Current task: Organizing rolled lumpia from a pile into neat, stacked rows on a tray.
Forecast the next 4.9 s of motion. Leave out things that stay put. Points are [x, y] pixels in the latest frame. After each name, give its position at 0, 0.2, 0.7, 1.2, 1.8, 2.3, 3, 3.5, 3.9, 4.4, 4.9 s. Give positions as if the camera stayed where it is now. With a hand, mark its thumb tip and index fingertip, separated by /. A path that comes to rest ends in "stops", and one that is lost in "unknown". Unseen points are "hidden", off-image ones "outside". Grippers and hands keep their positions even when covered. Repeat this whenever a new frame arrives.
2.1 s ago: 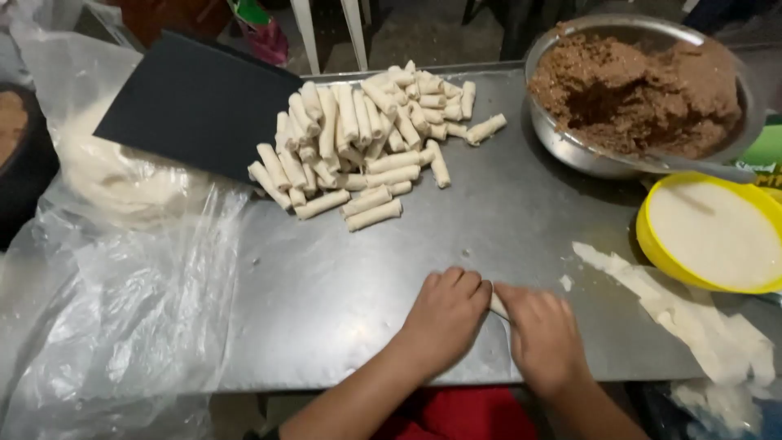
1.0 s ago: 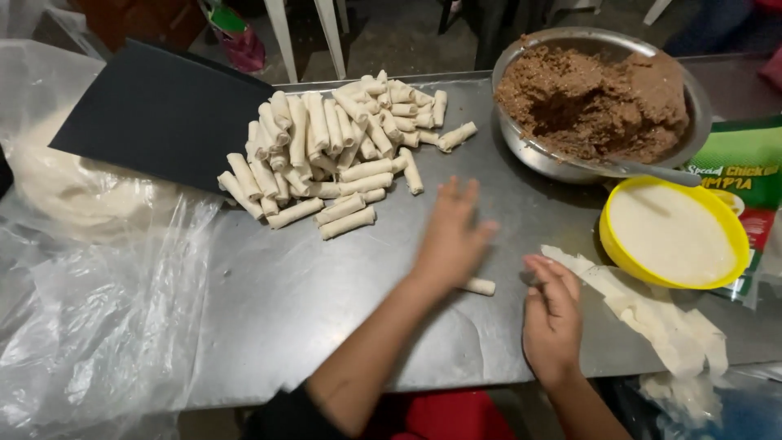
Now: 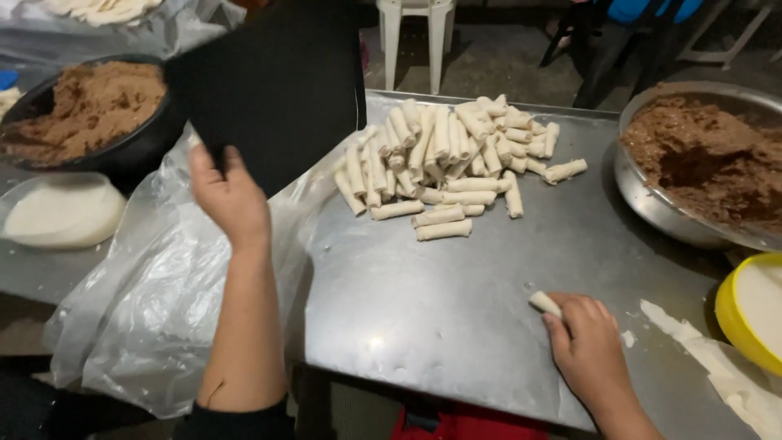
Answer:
black tray: [269, 92] [232, 95] [532, 333] [560, 366] [557, 370] [465, 347] [481, 338] stops
rolled lumpia: [549, 306] [638, 322] [700, 366] [538, 317] [536, 330] [429, 274] [434, 268] [428, 261] stops
rolled lumpia: [437, 216] [437, 216] [437, 216] [437, 216] [437, 216] [437, 216] [433, 281] [429, 273] stops
rolled lumpia: [444, 230] [444, 230] [444, 230] [444, 230] [444, 230] [444, 230] [444, 230] [451, 232] [426, 292] [428, 285] [428, 285]
rolled lumpia: hidden hidden hidden hidden hidden [468, 199] [468, 199] [468, 199] [468, 199] [480, 224] [436, 309]
rolled lumpia: hidden hidden hidden hidden hidden hidden [454, 211] [454, 211] [454, 211] [455, 220] [478, 303]
left hand: [226, 147]/[218, 136] [175, 160]/[169, 138] [467, 373]/[448, 325] [481, 356]/[480, 362] [529, 296]/[546, 264] [408, 282]/[407, 271] [406, 288]/[427, 263] [428, 298]/[426, 253] [436, 310]/[432, 254] [434, 310]/[435, 255] [439, 327]/[436, 257]
right hand: [549, 316]/[545, 303] [628, 331]/[633, 317] [677, 368]/[709, 351] [549, 348]/[557, 315] [552, 353]/[559, 322] [448, 259]/[455, 255] [462, 291]/[462, 281] [477, 242]/[475, 226] [461, 304]/[461, 293] [491, 229]/[485, 213] [468, 320]/[480, 294]

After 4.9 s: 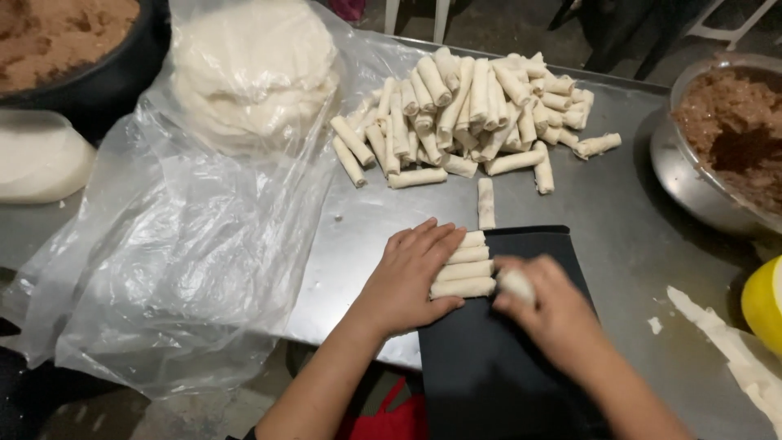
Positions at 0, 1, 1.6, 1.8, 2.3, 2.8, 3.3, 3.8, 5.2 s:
rolled lumpia: [459, 241] [459, 241] [459, 241] [459, 241] [465, 228] [509, 218] stops
rolled lumpia: [463, 255] [463, 255] [463, 255] [463, 255] [461, 242] [478, 238] [501, 233] stops
rolled lumpia: [464, 270] [464, 270] [464, 270] [464, 270] [463, 256] [480, 252] [500, 246] stops
rolled lumpia: [463, 288] [469, 281] [469, 281] [469, 281] [462, 273] hidden hidden hidden hidden
rolled lumpia: [516, 286] [468, 297] [468, 297] [468, 297] [465, 288] hidden hidden hidden hidden
rolled lumpia: [542, 169] [551, 172] [505, 320] [508, 335] [470, 323] [492, 308] stops
rolled lumpia: [513, 163] [513, 163] [513, 163] [513, 163] [513, 163] [522, 202] [477, 330] [477, 330] [483, 314]
left hand: [464, 307]/[463, 232] [463, 324]/[474, 230] [470, 324]/[480, 246] [478, 324]/[480, 246] [429, 246]/[407, 206] [491, 330]/[474, 240] [483, 343]/[482, 261] [483, 346]/[483, 264] [504, 330]/[462, 249]
right hand: [492, 299]/[503, 272] [538, 183]/[554, 161] [493, 337]/[488, 295] [527, 343]/[509, 319] [488, 286]/[488, 236] [538, 214]/[534, 205] [542, 201]/[549, 200] [453, 111]/[457, 112] [506, 302]/[510, 247]

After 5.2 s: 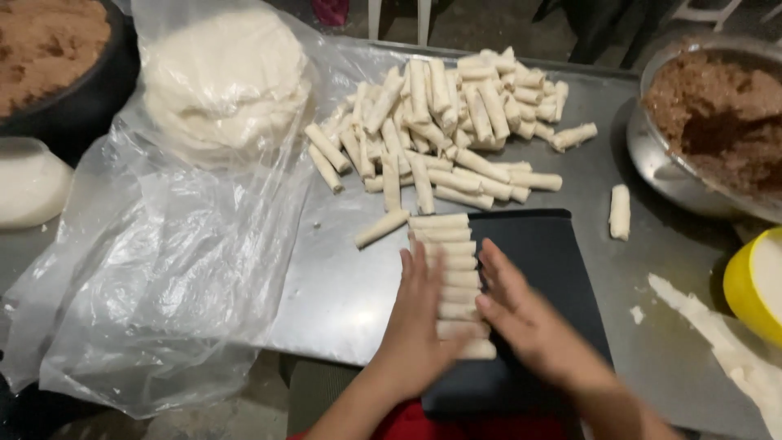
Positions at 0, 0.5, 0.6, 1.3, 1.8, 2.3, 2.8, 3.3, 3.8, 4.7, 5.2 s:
rolled lumpia: [459, 313] hidden hidden hidden hidden hidden hidden [483, 307] stops
rolled lumpia: [462, 350] [477, 337] stops
rolled lumpia: hidden [489, 210] [481, 294] [481, 349] stops
rolled lumpia: [381, 227] [381, 227] [381, 227] [381, 227] [378, 224] [503, 381] [491, 390] [513, 406] stops
left hand: [481, 328]/[436, 250] [489, 353]/[480, 266] [491, 350]/[480, 264] [489, 369]/[478, 279] [491, 367]/[472, 293] [482, 382]/[487, 295] [484, 379]/[481, 282] [394, 314]/[379, 249] [491, 319]/[474, 262] [485, 324]/[473, 264] [464, 333]/[457, 272]
right hand: [482, 300]/[486, 245] [514, 230]/[514, 205] [513, 310]/[515, 291] [487, 255]/[505, 264] [399, 229]/[392, 205] [490, 396]/[499, 360] [506, 402]/[504, 376] [539, 362]/[523, 332] [536, 364]/[498, 328] [511, 287]/[483, 270] [602, 242]/[614, 218]

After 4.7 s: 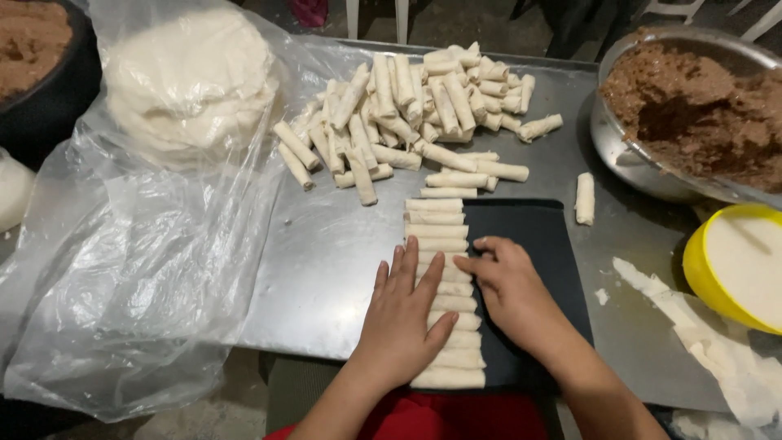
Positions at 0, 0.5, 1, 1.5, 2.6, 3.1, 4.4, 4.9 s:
rolled lumpia: [584, 198] [587, 195] [522, 235] [489, 230] [473, 227] [465, 200] stops
rolled lumpia: hidden hidden hidden [458, 180] [471, 245] [468, 215] stops
rolled lumpia: [448, 193] [448, 193] [448, 193] [448, 193] [448, 193] [470, 197] [469, 230] [469, 230]
rolled lumpia: hidden hidden hidden hidden [443, 180] [443, 180] [474, 181] [478, 269]
rolled lumpia: hidden hidden hidden hidden hidden hidden [487, 168] [475, 226]
left hand: [455, 312]/[443, 254] [434, 321]/[427, 262] [466, 200]/[472, 188] [451, 214]/[460, 205] [454, 231]/[460, 221] [460, 252]/[460, 224] [465, 264]/[468, 219] [461, 278]/[476, 214]
right hand: [483, 276]/[456, 261] [570, 229]/[581, 206] [541, 251]/[538, 234] [507, 239]/[509, 226] [488, 257]/[495, 252] [487, 208]/[491, 193] [500, 194]/[487, 181] [485, 285]/[478, 270]

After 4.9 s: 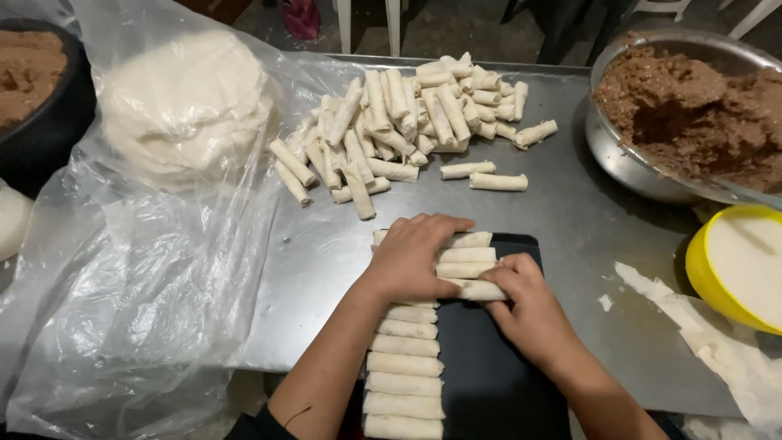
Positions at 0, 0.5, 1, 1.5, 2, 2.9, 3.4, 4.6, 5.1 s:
rolled lumpia: [477, 290] [471, 260] stops
rolled lumpia: [473, 239] [463, 302] [471, 271] stops
rolled lumpia: [468, 170] [468, 170] [470, 184] [490, 289] [473, 287] stops
rolled lumpia: [499, 182] [499, 182] [508, 163] [535, 278] [489, 307] [475, 303] stops
rolled lumpia: [359, 193] [359, 193] [359, 193] [359, 193] [359, 193] [402, 236] [472, 322] [479, 320] [479, 320]
rolled lumpia: hidden hidden hidden hidden hidden hidden hidden [414, 220] [501, 349]
rolled lumpia: hidden hidden hidden hidden hidden hidden hidden [399, 263] [420, 278]
rolled lumpia: hidden hidden hidden hidden hidden hidden hidden [391, 205] [431, 228]
left hand: [462, 293]/[473, 226] [463, 261]/[463, 211] [468, 287]/[452, 212] [468, 279]/[455, 207] [478, 280]/[459, 210] [411, 243]/[393, 194] [460, 287]/[452, 235] [405, 221]/[390, 188] [443, 254]/[427, 211]
right hand: [486, 297]/[478, 282] [486, 313]/[485, 304] [508, 178]/[498, 145] [510, 297]/[510, 284] [502, 319]/[508, 306] [511, 307]/[530, 258] [498, 328]/[498, 319] [519, 310]/[515, 296] [510, 369]/[512, 316]

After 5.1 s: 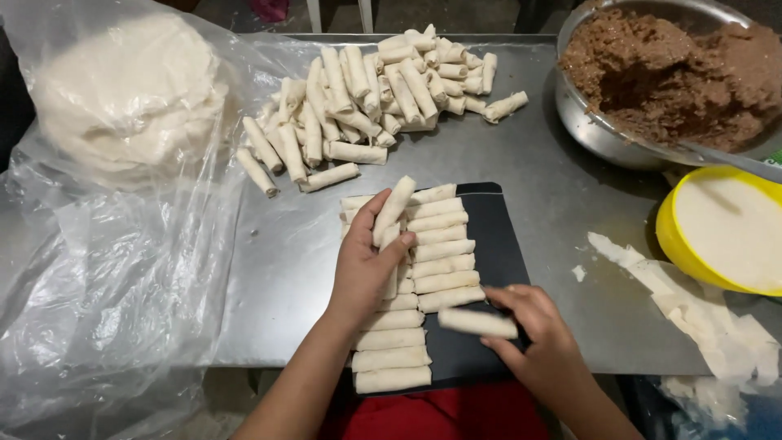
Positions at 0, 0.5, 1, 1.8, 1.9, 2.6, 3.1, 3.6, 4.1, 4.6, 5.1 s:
rolled lumpia: [478, 324] [478, 324] [472, 320] [460, 311] stops
rolled lumpia: [389, 259] [397, 249] [448, 285] [455, 334] [464, 330] stops
rolled lumpia: [393, 208] [405, 216] [433, 223] [431, 262] [455, 283] [489, 354] [470, 349] stops
rolled lumpia: [330, 177] [330, 177] [330, 177] [330, 177] [330, 177] [330, 177] [335, 174] [517, 293] [481, 368] [467, 366] [470, 366]
left hand: [411, 234]/[393, 191] [418, 243]/[402, 195] [443, 253]/[429, 199] [425, 277]/[428, 227] [442, 300]/[454, 245] [454, 320]/[450, 237] [327, 194]/[331, 160] [511, 319]/[528, 310] [479, 329]/[472, 250] [351, 295]/[342, 250] [375, 273]/[336, 222]
right hand: [487, 342]/[487, 291] [500, 335]/[499, 324] [441, 327]/[461, 254] [482, 334]/[485, 321] [481, 342]/[488, 287] [513, 365]/[517, 354] [523, 335]/[517, 321] [520, 327]/[522, 270] [520, 374]/[516, 360] [495, 318]/[508, 259] [538, 349]/[503, 335]

